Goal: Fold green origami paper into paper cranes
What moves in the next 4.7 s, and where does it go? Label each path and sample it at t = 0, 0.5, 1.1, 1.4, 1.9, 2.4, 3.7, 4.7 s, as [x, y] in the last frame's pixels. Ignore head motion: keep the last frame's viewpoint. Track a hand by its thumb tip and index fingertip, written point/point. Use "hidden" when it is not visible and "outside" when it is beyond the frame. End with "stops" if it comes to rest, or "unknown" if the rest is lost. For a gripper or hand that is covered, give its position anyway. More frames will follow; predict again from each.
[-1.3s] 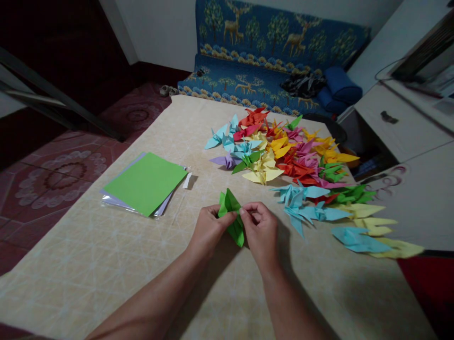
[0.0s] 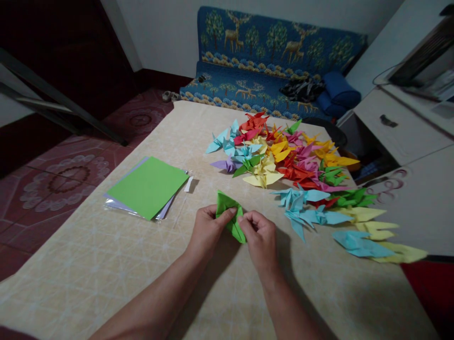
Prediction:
partly folded green origami paper: [231, 215] [237, 233] [239, 225] [239, 227] [244, 230] [243, 232] [237, 226] [233, 220]
left hand: [239, 210]/[237, 214] [249, 231]/[245, 233] [241, 214]/[240, 216] [240, 213]/[240, 220] [244, 216]/[246, 225] [250, 225]/[251, 222] [238, 213]/[238, 218] [230, 205]/[231, 206]
right hand: [240, 217]/[243, 229] [243, 215]/[244, 223] [247, 214]/[247, 222] [244, 222]/[243, 222] [242, 222]/[245, 221] [242, 222]/[245, 222] [240, 217]/[243, 225] [244, 211]/[240, 210]

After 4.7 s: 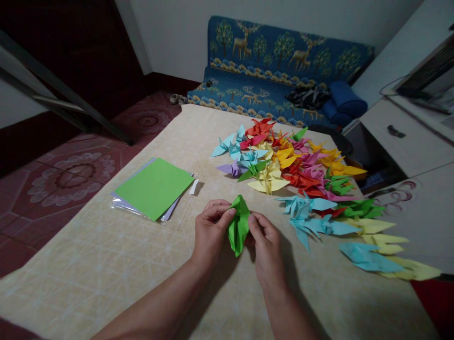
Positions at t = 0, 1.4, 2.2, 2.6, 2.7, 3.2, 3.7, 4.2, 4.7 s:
partly folded green origami paper: [238, 225] [239, 234] [247, 245] [248, 236] [250, 227] [247, 224] [246, 224] [242, 227] [241, 228]
left hand: [236, 210]/[236, 211] [238, 209]/[237, 214] [251, 225]/[245, 218] [252, 225]/[252, 223] [250, 224]/[249, 221] [248, 223]/[244, 221] [243, 213]/[245, 219] [243, 215]/[240, 220] [242, 216]/[231, 219]
right hand: [250, 217]/[244, 216] [243, 222]/[243, 231] [256, 217]/[256, 225] [262, 217]/[259, 220] [262, 217]/[260, 217] [255, 216]/[258, 209] [256, 217]/[253, 222] [252, 219]/[250, 221] [252, 221]/[250, 224]

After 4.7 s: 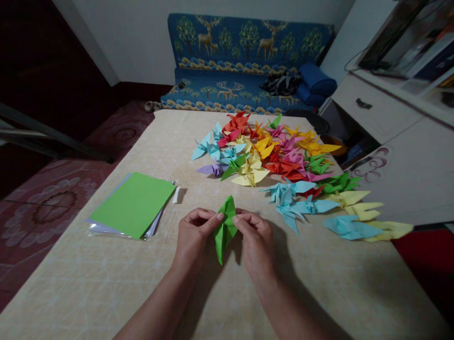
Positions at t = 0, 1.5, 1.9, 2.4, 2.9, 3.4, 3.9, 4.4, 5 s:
partly folded green origami paper: [226, 228] hidden [224, 215] [227, 218] [235, 219] [242, 214] [244, 214] [241, 214] [231, 235]
right hand: [235, 218]/[235, 221] [247, 215]/[237, 206] [231, 216]/[231, 225] [231, 218]/[238, 209] [242, 209]/[243, 211] [249, 207]/[252, 208] [250, 205]/[253, 209] [247, 208]/[250, 210] [247, 230]/[239, 237]

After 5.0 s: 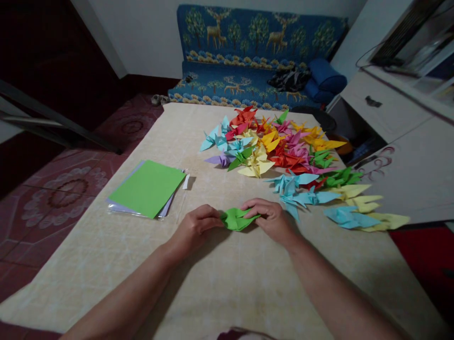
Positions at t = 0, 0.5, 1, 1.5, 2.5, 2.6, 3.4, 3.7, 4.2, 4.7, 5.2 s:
partly folded green origami paper: [238, 219] [237, 222] [238, 222] [242, 220] [235, 224] [235, 226] [230, 235] [232, 238] [226, 241] stops
left hand: [218, 221]/[227, 226] [219, 234]/[224, 235] [233, 245]/[235, 225] [228, 247]/[237, 230] [212, 248]/[224, 229] [226, 256]/[235, 234] [234, 266]/[236, 245] [220, 255]/[232, 250] [211, 264]/[223, 259] [219, 259]/[226, 253] [219, 251]/[223, 253]
right hand: [252, 216]/[245, 220] [264, 225]/[245, 223] [250, 231]/[246, 222] [204, 233]/[218, 195] [247, 229]/[243, 219] [245, 233]/[244, 226] [243, 232]/[243, 234] [253, 227]/[247, 221] [241, 251]/[232, 244] [237, 249]/[230, 249] [234, 247]/[233, 251]

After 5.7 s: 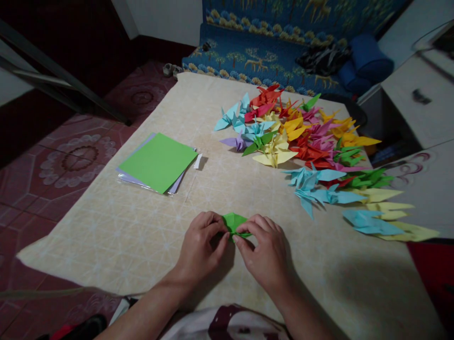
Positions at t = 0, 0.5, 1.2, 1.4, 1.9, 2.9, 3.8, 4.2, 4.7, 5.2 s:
left hand: [227, 233]/[231, 236] [228, 236]/[232, 238] [226, 232]/[229, 234] [226, 232]/[228, 235] [217, 234]/[227, 227] [235, 220]/[225, 209] [228, 234]/[235, 222] [226, 232]/[231, 230] [224, 226]/[227, 230] [216, 226]/[226, 227]
right hand: [239, 235]/[239, 235] [240, 236]/[239, 240] [241, 233]/[242, 239] [242, 233]/[244, 238] [243, 232]/[242, 218] [245, 235]/[249, 238] [236, 238]/[233, 230] [236, 233]/[233, 231] [240, 226]/[238, 232] [244, 225]/[241, 227]

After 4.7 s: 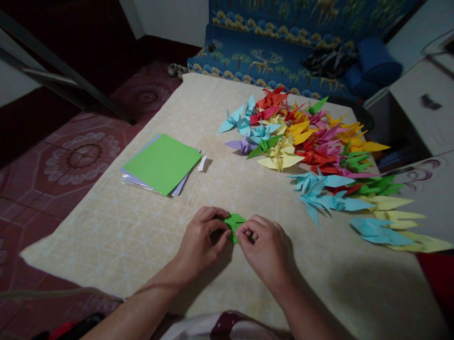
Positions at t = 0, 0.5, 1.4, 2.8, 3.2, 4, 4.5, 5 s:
partly folded green origami paper: [234, 226] [235, 227] [230, 222] [230, 234] stops
left hand: [227, 230]/[231, 235] [219, 230]/[230, 232] [219, 236]/[228, 223] [214, 247]/[228, 245] [221, 240]/[226, 237] [223, 249]/[228, 250] [224, 246]/[227, 249] [224, 243]/[224, 246]
right hand: [244, 231]/[242, 237] [247, 230]/[245, 233] [241, 233]/[240, 240] [241, 243]/[231, 240] [237, 241]/[232, 237] [237, 249]/[231, 250] [238, 244]/[237, 251] [237, 240]/[236, 246]

